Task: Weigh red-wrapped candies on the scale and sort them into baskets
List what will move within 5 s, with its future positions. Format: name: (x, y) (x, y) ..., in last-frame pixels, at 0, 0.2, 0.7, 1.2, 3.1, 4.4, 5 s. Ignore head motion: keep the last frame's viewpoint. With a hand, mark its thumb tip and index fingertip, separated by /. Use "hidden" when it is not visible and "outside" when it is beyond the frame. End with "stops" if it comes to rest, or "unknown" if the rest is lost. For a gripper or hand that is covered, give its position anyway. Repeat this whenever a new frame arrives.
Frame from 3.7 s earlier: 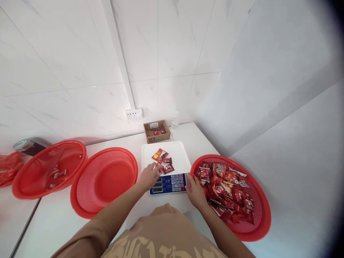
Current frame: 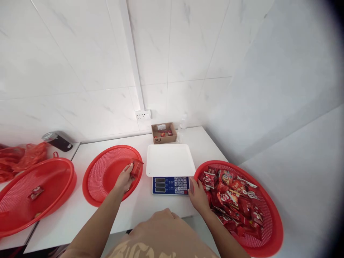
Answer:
red and yellow snack packet: (137, 168) (125, 170) (125, 176) (127, 180) (123, 172) stops
red candy packet: hidden hidden hidden hidden (186, 174) (157, 161) (157, 161)
left hand: (133, 164)/(135, 165) (119, 167)/(122, 168) (127, 177)/(125, 175) (130, 183)/(130, 173) (156, 180)/(158, 171) (153, 178)/(154, 180) (165, 179)/(166, 177)
right hand: (191, 189)/(191, 178) (191, 189)/(191, 178) (196, 192)/(199, 183) (210, 203)/(215, 197) (198, 171)/(200, 170) (216, 202)/(219, 195) (172, 184)/(169, 177)

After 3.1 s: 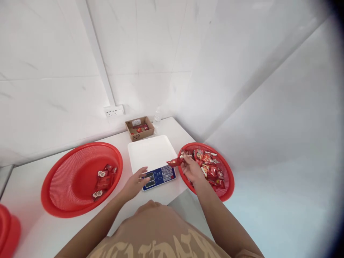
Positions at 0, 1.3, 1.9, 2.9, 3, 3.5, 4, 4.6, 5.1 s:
red candy packet: (174, 162) (141, 158) stops
small red candy with yellow label: hidden hidden (159, 173) (147, 166) stops
red candy packet with white lettering: hidden hidden hidden hidden hidden hidden (194, 164) (157, 162) (157, 162)
left hand: (149, 177)/(147, 168) (144, 177)/(144, 179) (157, 173)/(156, 171) (146, 172)/(143, 166) (147, 176)/(145, 172) (145, 179)/(143, 178) (148, 181)/(146, 179) (143, 183)/(142, 180) (144, 184)/(142, 182)
right hand: (183, 156)/(184, 155) (197, 177)/(197, 171) (163, 175)/(159, 170) (190, 175)/(192, 169) (190, 176)/(194, 171) (193, 175)/(194, 171) (192, 162)/(192, 161) (157, 155)/(156, 153) (159, 161)/(155, 158)

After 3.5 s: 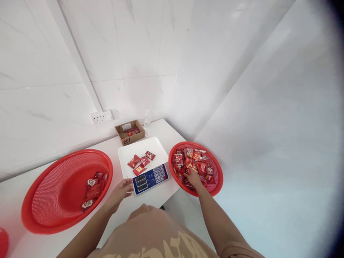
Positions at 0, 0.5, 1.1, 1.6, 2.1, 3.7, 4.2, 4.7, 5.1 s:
red plastic basket: outside outside outside outside outside outside (37, 199) (59, 185) (67, 180)
red plastic basket: (68, 191) (68, 191) (68, 191) (68, 191) (68, 191) hidden outside stops
red candy packet with white lettering: hidden (184, 163) (148, 165) (148, 164) (148, 162) (145, 165) stops
right hand: (185, 173)/(186, 169) (181, 161)/(182, 159) (147, 158)/(147, 155) (150, 163)/(147, 160) (151, 162)/(147, 157) (171, 179)/(173, 170) stops

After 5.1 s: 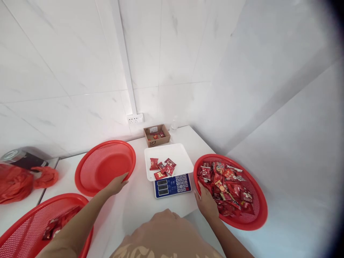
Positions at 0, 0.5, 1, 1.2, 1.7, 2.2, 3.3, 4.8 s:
red plastic basket: (106, 167) (119, 161) stops
red candy packet: (154, 163) (154, 163) (157, 164) (149, 166) (116, 173) stops
small red candy with yellow label: (160, 175) (160, 175) (160, 175) (160, 175) (160, 175) (149, 164) (137, 155) (138, 155)
left hand: (129, 180)/(130, 174) (157, 177)/(157, 163) (163, 172)/(162, 161) (158, 166)/(160, 159) (150, 166)/(154, 161) (146, 168)/(153, 164) (142, 163)/(143, 156) (172, 180)/(176, 169)

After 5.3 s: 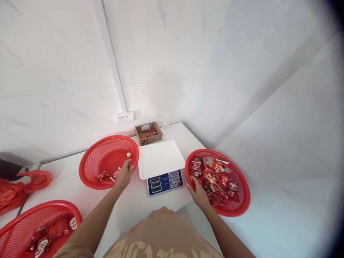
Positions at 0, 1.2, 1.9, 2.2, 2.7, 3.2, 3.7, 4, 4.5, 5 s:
dark red candy packet with white label: (129, 167) hidden (123, 172) stops
red candy packet: hidden (211, 177) (169, 168) (164, 159) stops
red and yellow snack packet: hidden hidden hidden hidden hidden (203, 180) (167, 181) (161, 185) (160, 189) (154, 169)
left hand: (132, 167)/(131, 161) (128, 177)/(128, 172) (157, 168)/(156, 173) (152, 169)/(146, 165) (150, 190)/(149, 188) (149, 191)/(148, 189) (165, 179)/(167, 180) (165, 186)/(161, 182) (162, 187)/(157, 187) (154, 165)/(151, 169)
right hand: (190, 184)/(192, 176) (210, 178)/(214, 175) (165, 167)/(167, 166) (167, 166)/(171, 158) (194, 182)/(198, 175) (207, 179)/(206, 174) (171, 181)/(171, 173) (166, 179)/(164, 180) (161, 187)/(160, 187) (191, 177)/(189, 176)

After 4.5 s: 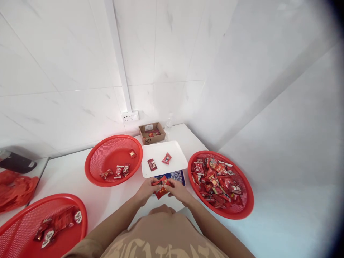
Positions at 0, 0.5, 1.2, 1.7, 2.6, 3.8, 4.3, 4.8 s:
red and yellow snack packet: (162, 186) (157, 167) (158, 149) (157, 153) (154, 158) (142, 181) (144, 185) (152, 186)
orange-red snack packet: hidden hidden hidden (211, 171) hidden hidden (162, 167) (164, 166)
left hand: (164, 185)/(159, 184) (157, 163)/(154, 166) (158, 150)/(154, 147) (158, 150)/(157, 150) (155, 156)/(152, 154) (141, 178)/(141, 174) (145, 183)/(145, 179) (151, 186)/(151, 180)
right hand: (163, 185)/(162, 184) (193, 177)/(191, 176) (210, 178)/(217, 175) (204, 173)/(214, 172) unknown

